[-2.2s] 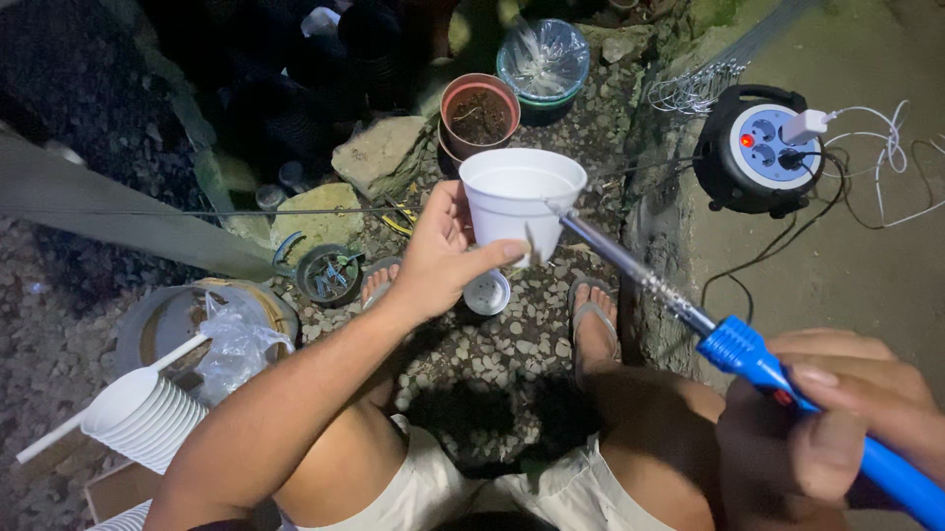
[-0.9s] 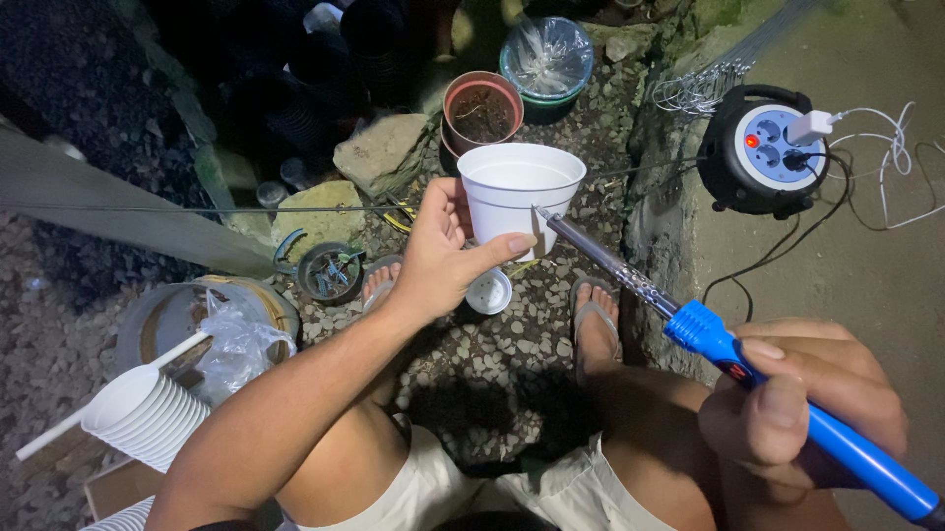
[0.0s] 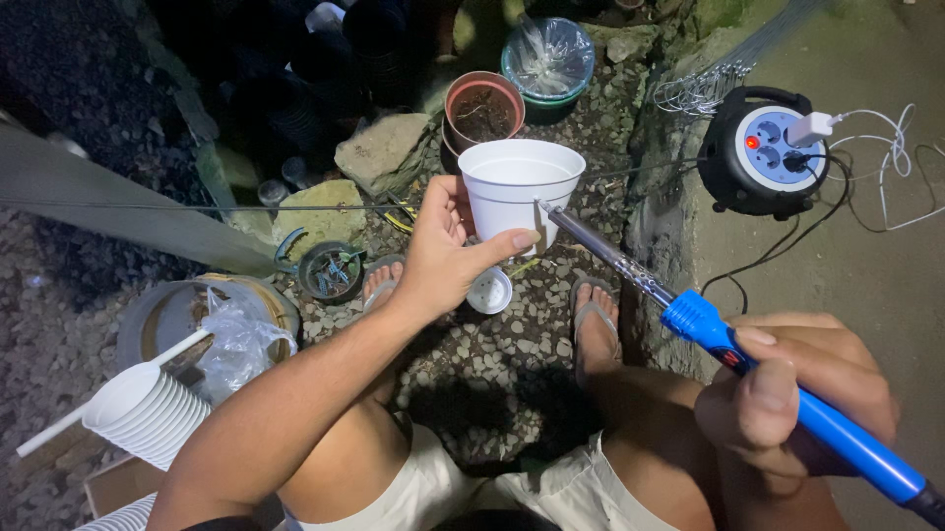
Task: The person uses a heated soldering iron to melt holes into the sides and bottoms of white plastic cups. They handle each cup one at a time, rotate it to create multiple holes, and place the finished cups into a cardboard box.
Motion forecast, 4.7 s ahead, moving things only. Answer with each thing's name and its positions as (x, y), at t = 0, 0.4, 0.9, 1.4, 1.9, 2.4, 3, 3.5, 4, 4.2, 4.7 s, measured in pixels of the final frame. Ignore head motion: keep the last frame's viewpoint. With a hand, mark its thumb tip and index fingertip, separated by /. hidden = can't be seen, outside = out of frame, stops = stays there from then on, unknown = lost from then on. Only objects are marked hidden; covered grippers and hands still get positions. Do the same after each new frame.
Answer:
blue soldering iron: (692, 319) (687, 315) (732, 330) (746, 256) (768, 257) (751, 217) (796, 263) (701, 312) (695, 305) stops
white plastic cup: (520, 195) (520, 194) (518, 193) (520, 215) (519, 219) (550, 241) (526, 206) (510, 196) stops
left hand: (522, 237)/(485, 188) (523, 237)/(485, 189) (517, 230)/(483, 184) (527, 248)/(524, 196) (538, 280)/(536, 210) (542, 321)/(527, 201) (532, 266)/(504, 183) (528, 238)/(488, 187) (532, 242)/(489, 188) stops
right hand: (771, 368)/(775, 351) (766, 372)/(767, 354) (782, 365)/(772, 336) (833, 314)/(829, 294) (867, 304)/(855, 288) (849, 236)/(811, 233) (895, 302)/(852, 291) (795, 359)/(786, 340) (785, 349)/(776, 329) stops

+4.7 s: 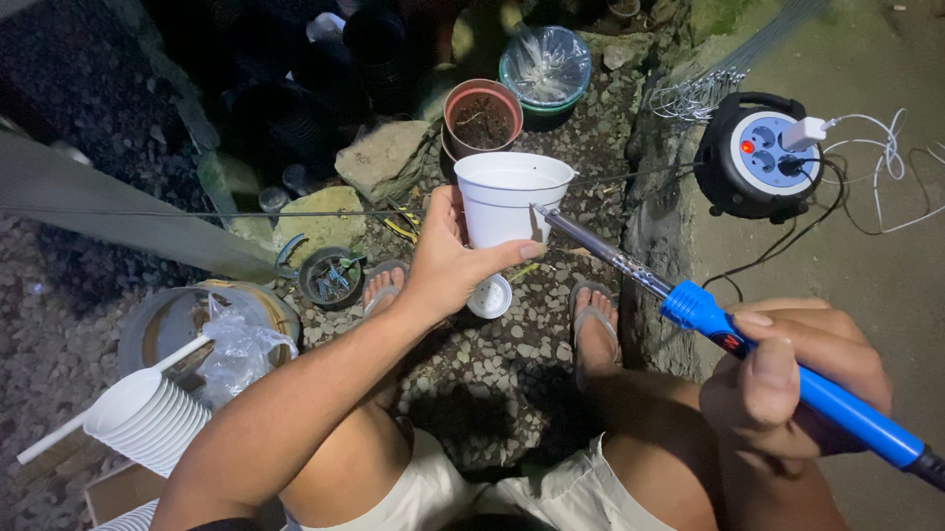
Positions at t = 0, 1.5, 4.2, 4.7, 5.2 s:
blue soldering iron: (691, 307) (679, 300) hidden (579, 193) (621, 193)
white plastic cup: (511, 201) (511, 195) outside outside outside
left hand: (533, 248)/(486, 193) (533, 244)/(478, 190) outside (0, 521)/outside (451, 309)/(458, 286)
right hand: (775, 356)/(768, 334) (753, 336)/(746, 326) unknown

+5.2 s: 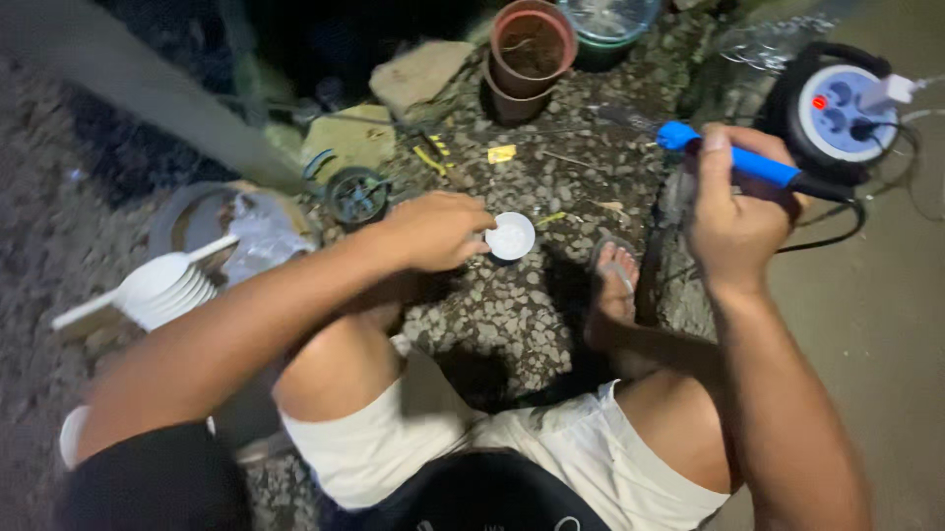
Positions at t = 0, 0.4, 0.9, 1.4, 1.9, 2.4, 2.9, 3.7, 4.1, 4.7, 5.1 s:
blue soldering iron: (678, 139) (696, 149) (706, 146) (755, 118) (792, 94) (773, 105) (786, 97) (924, 182) (830, 334) (784, 316) (774, 316)
white plastic cup: (509, 236) (509, 236) (514, 238) (532, 236) (689, 226) (600, 249) (596, 234) (586, 154) (576, 131) stops
left hand: (475, 250)/(484, 228) (506, 217)/(504, 217) (502, 210)/(501, 214) (513, 211)/(512, 208) (637, 281)/(649, 199) (573, 260)/(619, 217) (549, 268)/(609, 189) (579, 200)/(549, 92) (569, 177)/(533, 80) stops
right hand: (715, 140)/(719, 139) (736, 154)/(735, 152) (743, 151)/(741, 149) (785, 141)/(783, 128) (820, 118)/(813, 107) (805, 130)/(807, 118) (838, 124)/(835, 112) outside (911, 379)/(892, 353) (887, 369)/(866, 358) (861, 377)/(859, 349)

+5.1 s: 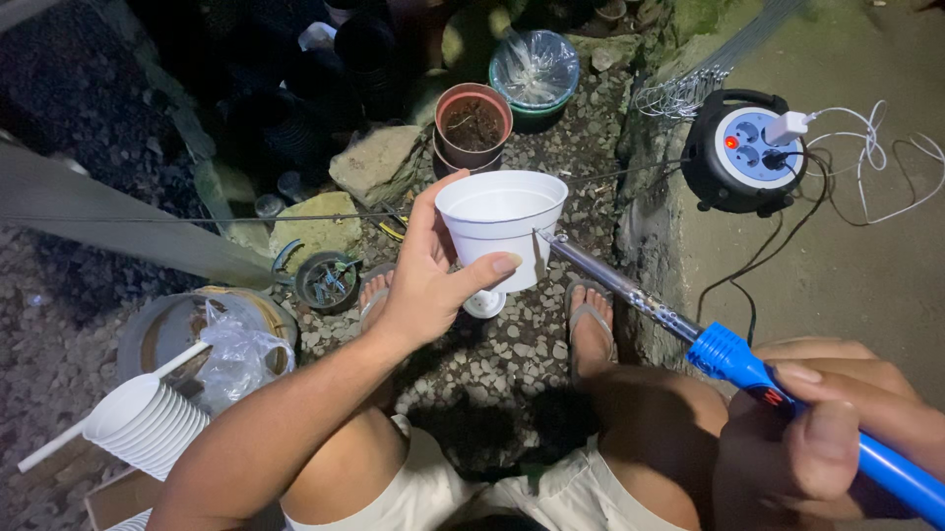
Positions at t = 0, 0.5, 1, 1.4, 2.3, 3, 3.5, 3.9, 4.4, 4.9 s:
blue soldering iron: (719, 353) (719, 348) (711, 345) (708, 342) (769, 317) (714, 199) (676, 181) (682, 197) (705, 283) (703, 303)
white plastic cup: (502, 227) (504, 227) (503, 227) (505, 227) (504, 224) (534, 257) (595, 282) (589, 271) (537, 231) (555, 237)
left hand: (506, 264)/(465, 176) (509, 262)/(466, 176) (508, 260)/(465, 176) (509, 261)/(467, 176) (489, 246)/(474, 183) (538, 292)/(542, 228) (564, 332)/(576, 243) (575, 344)/(565, 231) (531, 293)/(531, 204) (558, 310)/(526, 193)
right hand: (803, 402)/(797, 375) (817, 392)/(802, 378) (821, 382)/(802, 374) (804, 384)/(790, 381) (875, 367)/(834, 362) (792, 237)/(774, 227) (723, 206)/(718, 200) (734, 239)/(736, 225) (792, 342)/(791, 320) (772, 361)/(777, 334)

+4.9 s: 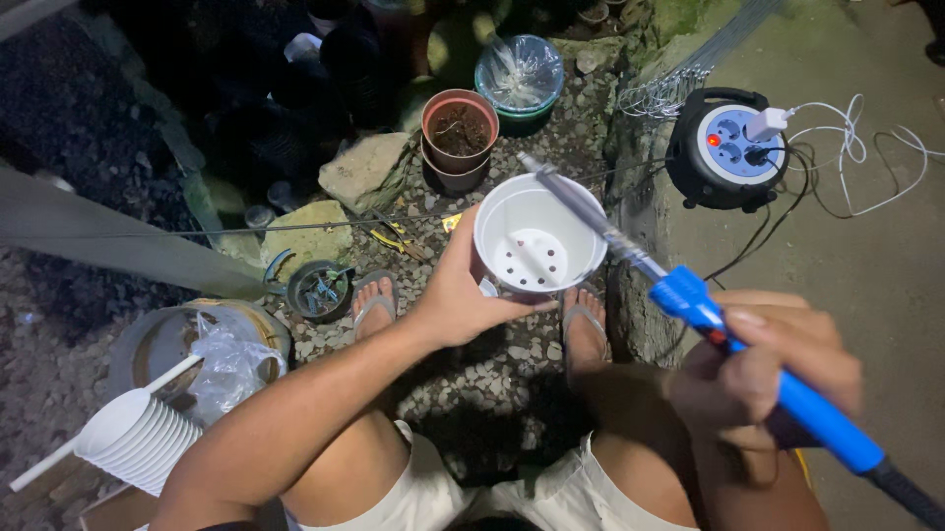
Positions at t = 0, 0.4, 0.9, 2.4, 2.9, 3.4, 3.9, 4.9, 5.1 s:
blue soldering iron: (682, 295) (691, 333) (661, 326) (651, 312) (647, 307) (704, 328) (707, 235) (730, 211) (708, 222)
white plastic cup: (539, 237) (519, 218) (505, 211) (503, 208) (504, 209) (504, 209) (517, 231) (555, 270) (557, 273)
left hand: (544, 309)/(508, 196) (528, 273)/(490, 197) (521, 253)/(479, 197) (520, 253)/(476, 197) (523, 254)/(476, 197) (525, 253)/(478, 195) (536, 276)/(518, 210) (527, 344)/(536, 227) (521, 344)/(536, 233)
right hand: (750, 348)/(754, 323) (715, 353)/(755, 350) (734, 374)/(739, 346) (724, 346)/(721, 334) (715, 340)/(714, 333) (799, 364)/(790, 349) (792, 272)/(779, 263) (823, 239)/(786, 232) (804, 239)/(767, 240)

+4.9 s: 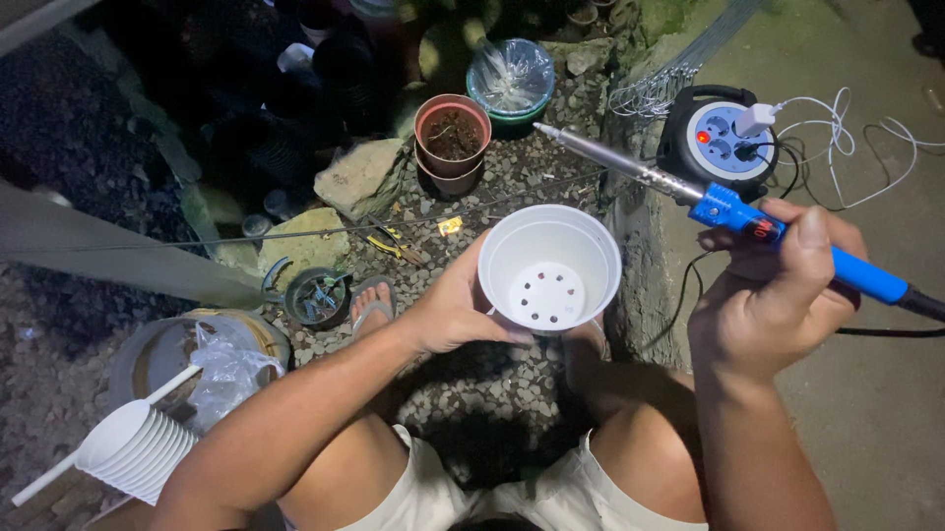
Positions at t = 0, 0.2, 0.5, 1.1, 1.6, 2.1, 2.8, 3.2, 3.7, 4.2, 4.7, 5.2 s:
blue soldering iron: (721, 208) (699, 219) (686, 231) (789, 315) (796, 221) (786, 210) (775, 214) (774, 214) (759, 188) (615, 141) (635, 134) (668, 142)
white plastic cup: (549, 270) (551, 273) (548, 271) (514, 237) (530, 278) (529, 276) (529, 276) (526, 274) (519, 245) (543, 229) (577, 236) (554, 213)
left hand: (522, 345)/(529, 227) (517, 345)/(530, 234) (517, 339)/(525, 235) (482, 281)/(497, 207) (508, 351)/(517, 227) (508, 345)/(511, 223) (512, 346)/(508, 223) (514, 348)/(504, 223) (514, 277)/(518, 223) (581, 291)/(516, 198) (585, 308)/(503, 187) (557, 278)/(485, 186)
right hand: (814, 234)/(777, 227) (795, 235)/(758, 236) (792, 244)/(761, 233) (878, 340)/(857, 326) (907, 271)/(848, 254) (885, 247)/(828, 244) (875, 245)/(822, 243) (871, 242)/(820, 242) (843, 215)/(798, 215) (664, 151)/(650, 142) (685, 142)/(668, 136) (724, 146)/(701, 143)

